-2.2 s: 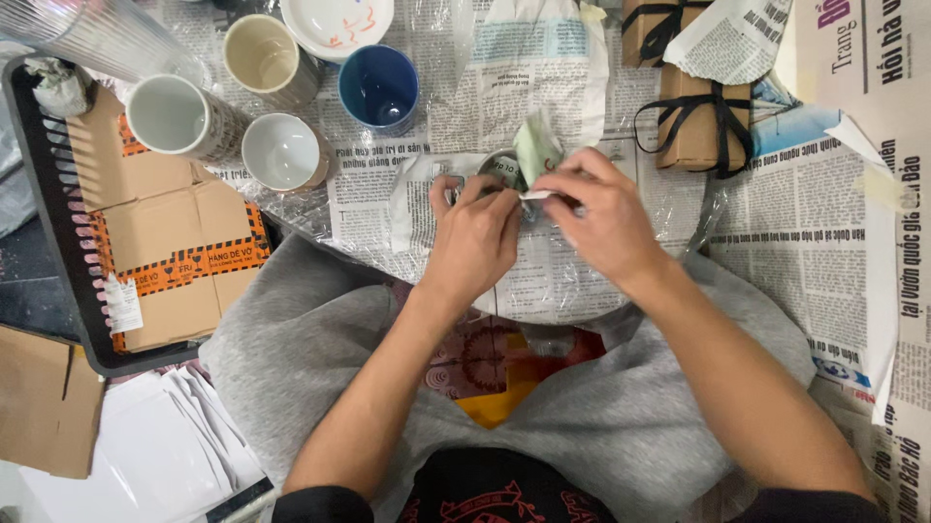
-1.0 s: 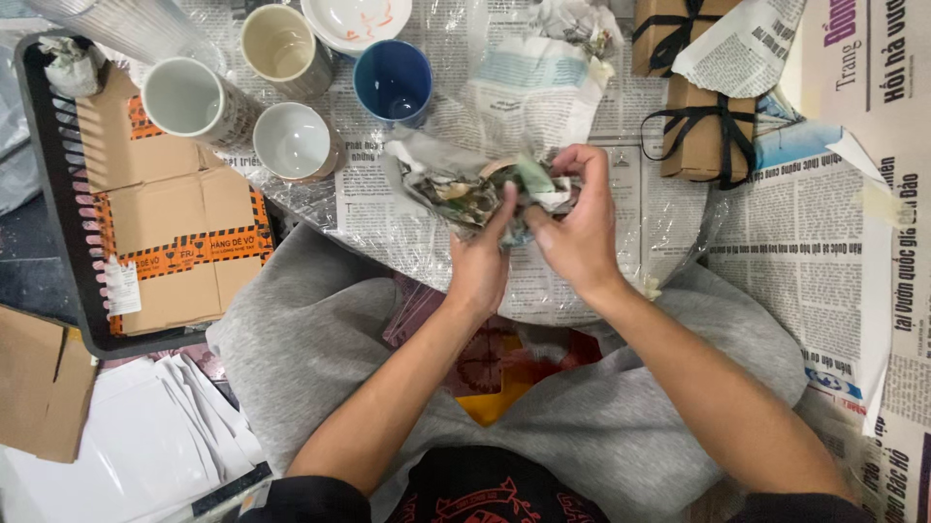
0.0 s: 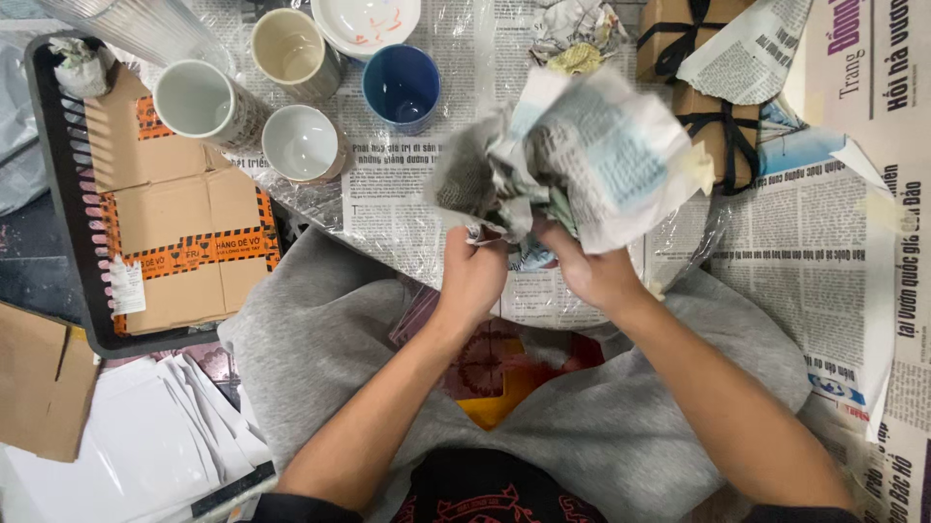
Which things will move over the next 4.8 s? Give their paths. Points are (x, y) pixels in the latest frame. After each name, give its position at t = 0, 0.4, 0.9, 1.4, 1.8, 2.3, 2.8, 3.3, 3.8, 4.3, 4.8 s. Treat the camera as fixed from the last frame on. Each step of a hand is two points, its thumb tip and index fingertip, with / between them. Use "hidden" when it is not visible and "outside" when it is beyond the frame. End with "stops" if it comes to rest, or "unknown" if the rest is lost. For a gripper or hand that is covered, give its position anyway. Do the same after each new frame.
small cup wrapped in newspaper: (535, 186) (567, 203) (568, 185) (549, 191) (571, 199) (582, 201) (569, 195) (562, 208) (551, 281) (508, 274) (505, 283)
left hand: (508, 237)/(512, 209) (569, 295)/(545, 190) (525, 226)/(517, 175) (509, 229)/(503, 161) (514, 294)/(527, 149) (550, 291)/(545, 168) (530, 249)/(523, 166) (533, 250)/(517, 180) (542, 300)/(545, 272) (463, 251)/(479, 255) (477, 243)/(480, 262)
right hand: (545, 228)/(533, 209) (573, 208)/(568, 185) (564, 210)/(556, 182) (524, 233)/(529, 180) (546, 217)/(555, 168) (563, 224)/(563, 177) (555, 224)/(554, 187) (565, 237)/(557, 206) (554, 213)/(532, 228) (539, 295)/(511, 229) (511, 313)/(511, 280)

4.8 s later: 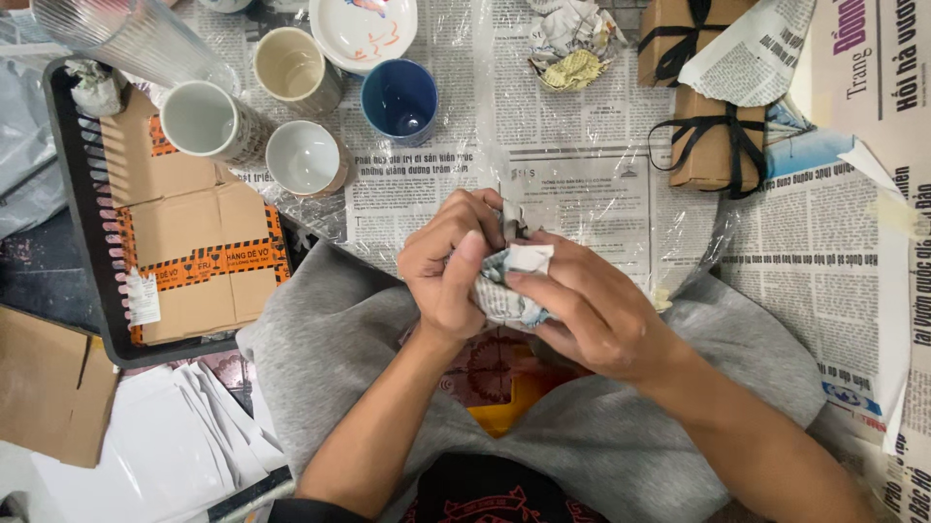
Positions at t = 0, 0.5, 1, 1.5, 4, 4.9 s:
small cup wrapped in newspaper: (509, 282) (507, 297) (523, 314) (522, 316) hidden hidden
flattened cardboard box with orange tape: (202, 263) (202, 263) (202, 263) (202, 263) (202, 263) (211, 296)
left hand: (481, 243)/(484, 261) (480, 295)/(502, 292) (506, 300)/(472, 310) (518, 302)/(496, 304) (422, 237)/(425, 203) (275, 372)/(259, 366)
right hand: (516, 312)/(516, 279) (518, 339)/(529, 324) (522, 353)/(527, 262) (526, 363)/(534, 328) (438, 137)/(416, 120) (315, 330)/(246, 315)

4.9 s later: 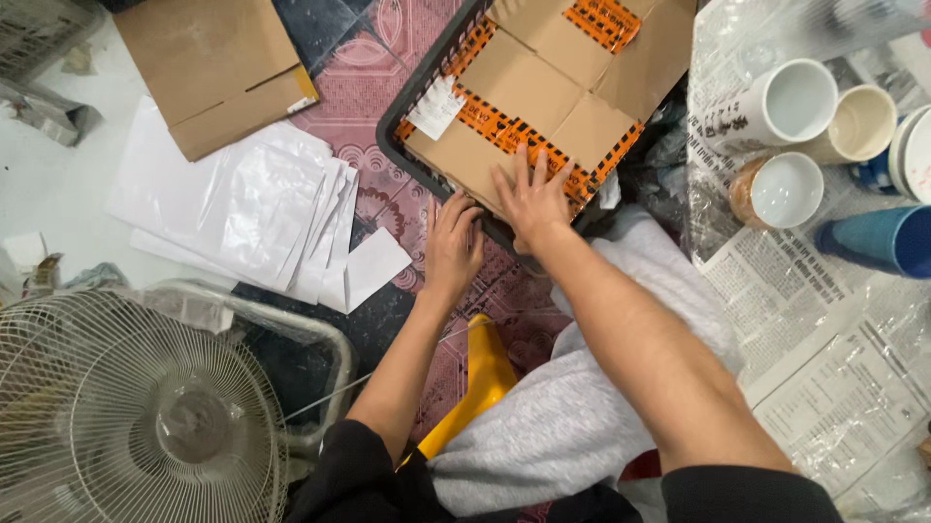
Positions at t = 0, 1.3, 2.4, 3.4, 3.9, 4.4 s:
flattened cardboard box with orange tape: (516, 128) (514, 54) (488, 74) (510, 115) (452, 70) (452, 70)
newspaper sheet with red headline and photo: hidden (476, 113) (422, 86) (329, 176) (876, 273) outside
crumpled newspaper sheet with blue headline: hidden (519, 152) (486, 138) (416, 223) (893, 413) outside
left hand: (477, 230)/(477, 214) (473, 150)/(478, 141) (410, 93)/(393, 81) (303, 231)/(283, 231) (729, 290)/(715, 246) (864, 413)/(908, 431)
right hand: (526, 236)/(498, 165) (597, 109)/(563, 61) (573, 145)/(553, 86) (507, 233)/(507, 174) (742, 390)/(746, 356) outside

